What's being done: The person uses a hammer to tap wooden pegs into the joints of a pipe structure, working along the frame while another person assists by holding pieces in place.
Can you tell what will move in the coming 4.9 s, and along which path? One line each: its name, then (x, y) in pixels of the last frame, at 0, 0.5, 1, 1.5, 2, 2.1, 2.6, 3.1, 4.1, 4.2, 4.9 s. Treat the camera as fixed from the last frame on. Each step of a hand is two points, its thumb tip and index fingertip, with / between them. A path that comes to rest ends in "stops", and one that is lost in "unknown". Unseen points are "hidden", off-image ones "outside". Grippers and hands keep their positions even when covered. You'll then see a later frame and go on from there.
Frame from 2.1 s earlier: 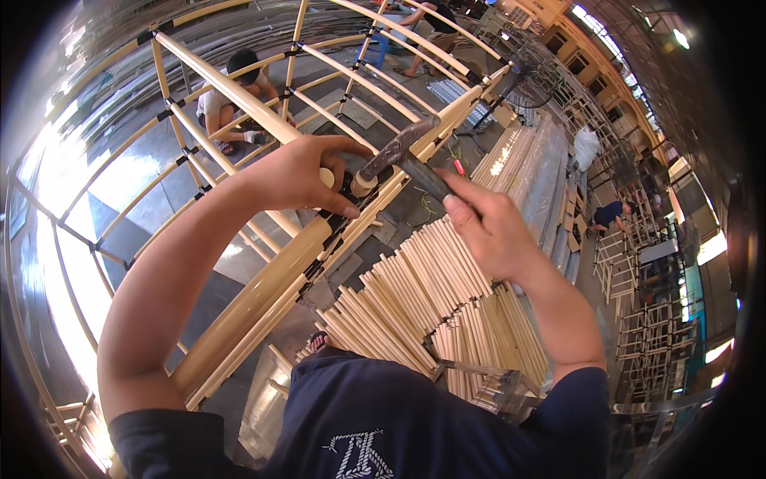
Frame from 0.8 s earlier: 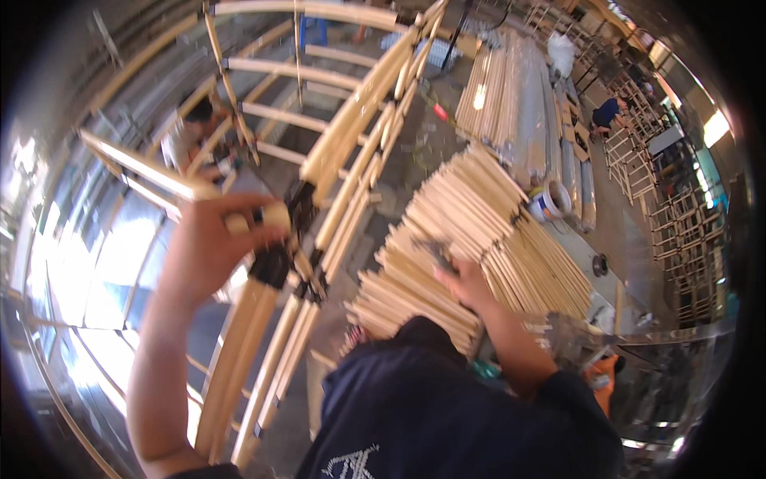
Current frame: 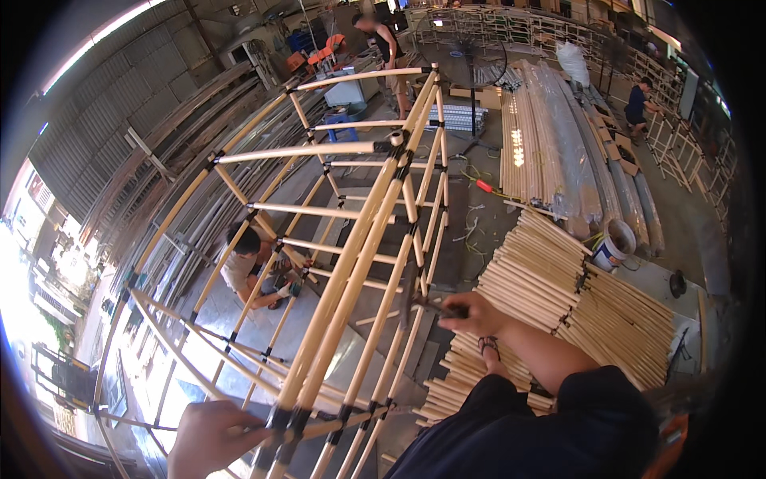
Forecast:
metal hammer: (429, 305) (489, 288) (506, 224) (489, 226) (491, 233) (496, 238) (504, 215) (495, 212) (420, 100) (417, 108) (419, 106)
round beige peg cap: hidden hidden (327, 207) (400, 133) (389, 152) (382, 154) (388, 153) (395, 146) (401, 137) stops
handful of beige peg caps: (290, 344) (323, 287) (346, 225) (364, 180) (377, 148) (371, 151) (376, 154) (382, 151) hidden hidden hidden
left hand: (264, 433)/(256, 423) (317, 268)/(323, 274) (337, 196)/(334, 206) (403, 129)/(392, 137) (401, 159)/(393, 150) (392, 160)/(384, 151) (398, 157)/(391, 151) (402, 149)/(398, 143) (403, 142)/(394, 143) (408, 143)/(397, 146) (412, 141)/(399, 142)
right hand: (444, 322)/(441, 316) (493, 294)/(498, 300) (508, 234)/(511, 236) (485, 236)/(490, 241) (488, 243)/(495, 251) (495, 249)/(499, 254) (504, 222)/(509, 225) (494, 218)/(493, 222) (441, 105)/(420, 94) (440, 110)/(419, 100) (442, 108)/(421, 100)

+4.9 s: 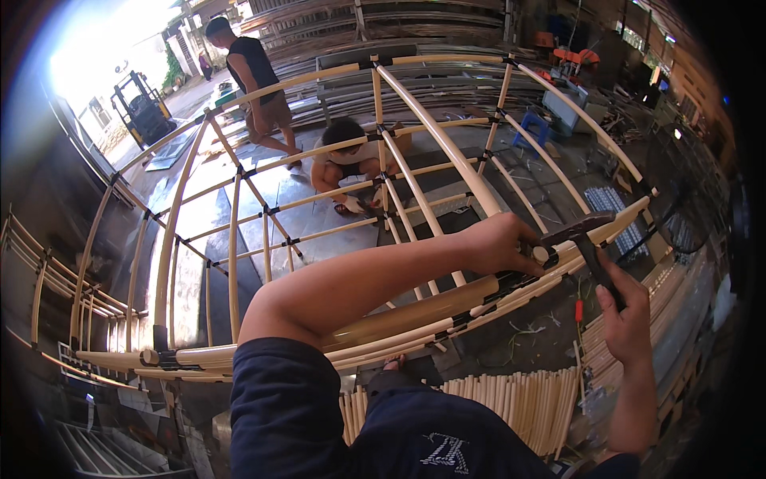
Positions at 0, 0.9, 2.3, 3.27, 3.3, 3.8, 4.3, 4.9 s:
metal hammer: (591, 254) (605, 249) (580, 262) (592, 241) (604, 239) (503, 465) (551, 403) (593, 315)
handful of beige peg caps: hidden hidden hidden (497, 234) (495, 234) (544, 212) (585, 193) (626, 185)
left hand: (540, 277)/(534, 251) (533, 280)/(533, 245) (528, 279)/(534, 236) (520, 263)/(524, 242) (518, 258)/(522, 242) (490, 242)/(493, 232) (584, 202)/(590, 202) (610, 190)/(612, 191)
right hand: (606, 289)/(601, 251) (611, 287)/(611, 251) (609, 286)/(610, 253) (608, 276)/(614, 234) (613, 273)/(622, 230) (493, 473)/(490, 476) outside (587, 322)/(589, 327)

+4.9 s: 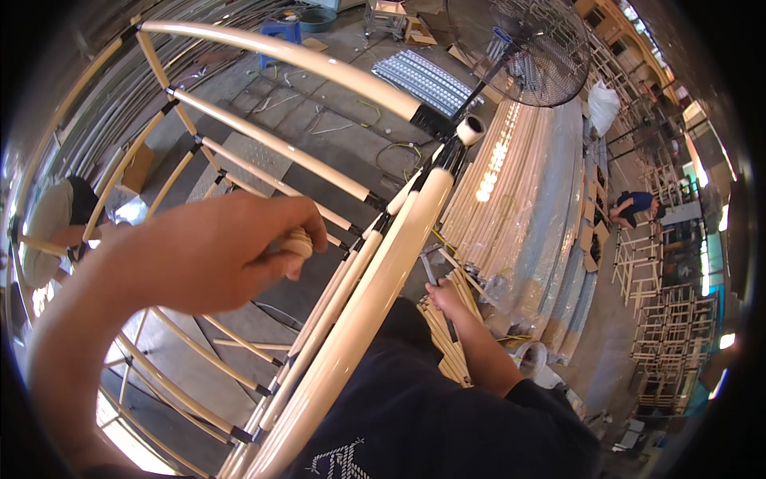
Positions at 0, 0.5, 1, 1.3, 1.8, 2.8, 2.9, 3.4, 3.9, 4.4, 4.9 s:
metal hammer: (430, 271) (426, 204) (411, 171) (405, 103) (450, 49) (482, 70) (476, 59) (473, 55) (469, 54) (459, 70) (467, 31)
round beige peg cap: (297, 245) (453, 114) (461, 106) (467, 115) (455, 115) (449, 128) (451, 125) (445, 124) (444, 125) (457, 128) (457, 128)
handful of beige peg caps: (312, 279) (429, 114) (434, 133) (431, 136) (425, 142) (410, 162) (411, 158) (400, 159) (392, 169) (382, 180) (371, 192)
left hand: (288, 266)/(305, 244) (458, 146)/(436, 107) (459, 126)/(437, 98) (464, 130)/(450, 110) (448, 136)/(432, 103) (437, 158)/(414, 130) (442, 153)/(415, 126) (439, 151)/(411, 132) (440, 156)/(410, 137) (405, 145)/(379, 152) (391, 135)/(370, 158)
right hand: (426, 283)/(430, 289) (427, 216)/(433, 218) (415, 185)/(423, 183) (414, 119)/(415, 123) (478, 73)/(448, 40) (497, 83)/(498, 53) (495, 81)/(497, 52) (491, 78)/(488, 44) (490, 82)/(479, 46) (486, 82)/(465, 52) (489, 67)/(475, 35)

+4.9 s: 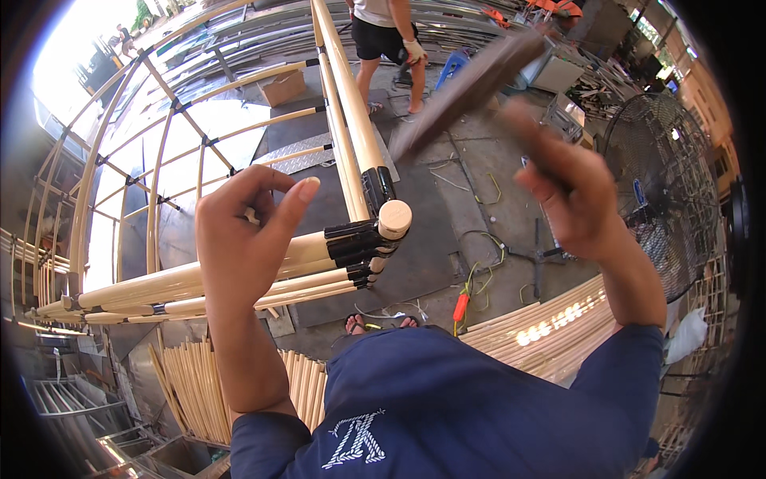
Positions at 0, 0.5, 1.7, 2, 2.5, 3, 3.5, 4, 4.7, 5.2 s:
metal hammer: (503, 114) (497, 129) (480, 260) (518, 299) (448, 206) (436, 143) (388, 106) (383, 32) outside outside
round beige peg cap: hidden hidden hidden hidden hidden hidden (286, 24) outside outside outside
left hand: (311, 184)/(290, 194) (297, 179)/(279, 189) (241, 176)/(250, 161) (195, 177)/(210, 170) (258, 227)/(240, 217) (222, 211)/(232, 214) (290, 31)/(278, 33) outside outside outside
right hand: (521, 182)/(502, 120) (522, 187)/(480, 142) (480, 286)/(480, 256) (512, 307)/(514, 312) (457, 216)/(456, 208) (445, 149)/(444, 144) (403, 106)/(400, 108) (393, 36)/(388, 34) outside outside

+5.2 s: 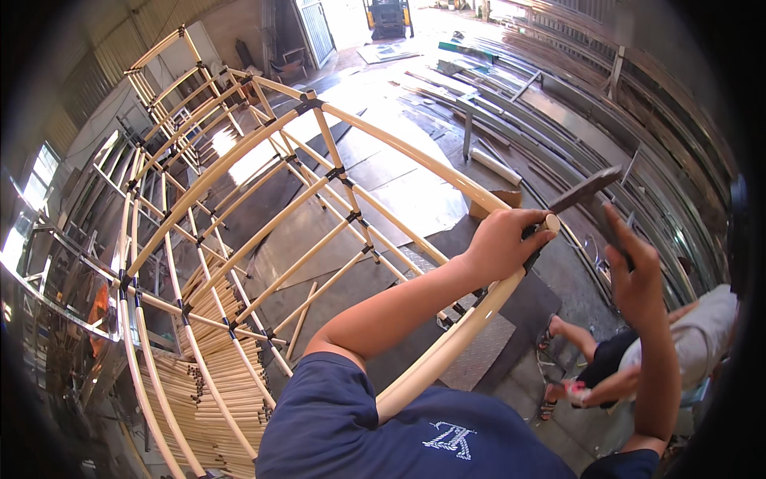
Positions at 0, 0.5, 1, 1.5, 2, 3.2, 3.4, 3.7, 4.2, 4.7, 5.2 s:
metal hammer: (601, 218) (603, 217) (635, 184) (585, 215) (611, 180) (624, 195) (619, 184) (589, 214) (571, 199) (585, 205) (556, 180)
left hand: (551, 235)/(544, 216) (548, 235)/(545, 222) (539, 228)/(539, 213) (443, 199)/(442, 184) (500, 178)/(502, 165) (501, 183)/(500, 187) (508, 197)/(511, 199) (513, 207)/(513, 207) (524, 200)/(524, 204) (500, 219)/(499, 223) (510, 192)/(507, 197)
right hand: (612, 254)/(606, 211) (611, 257)/(612, 209) (636, 229)/(642, 180) (610, 245)/(605, 205) (614, 227)/(609, 181) (623, 183)/(621, 188) (604, 183)/(609, 190) (583, 213)/(587, 223) (576, 196)/(580, 201) (583, 198)/(587, 203) (559, 177)/(564, 182)

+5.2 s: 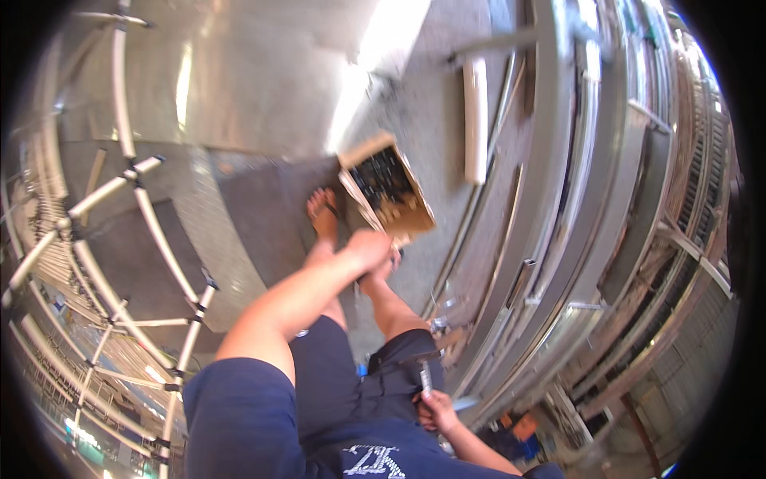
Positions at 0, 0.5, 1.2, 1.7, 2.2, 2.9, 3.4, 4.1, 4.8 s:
metal hammer: (425, 377) (435, 209) hidden hidden hidden hidden hidden hidden hidden
right hand: (425, 391)/(416, 402) (434, 237)/(421, 262) unknown

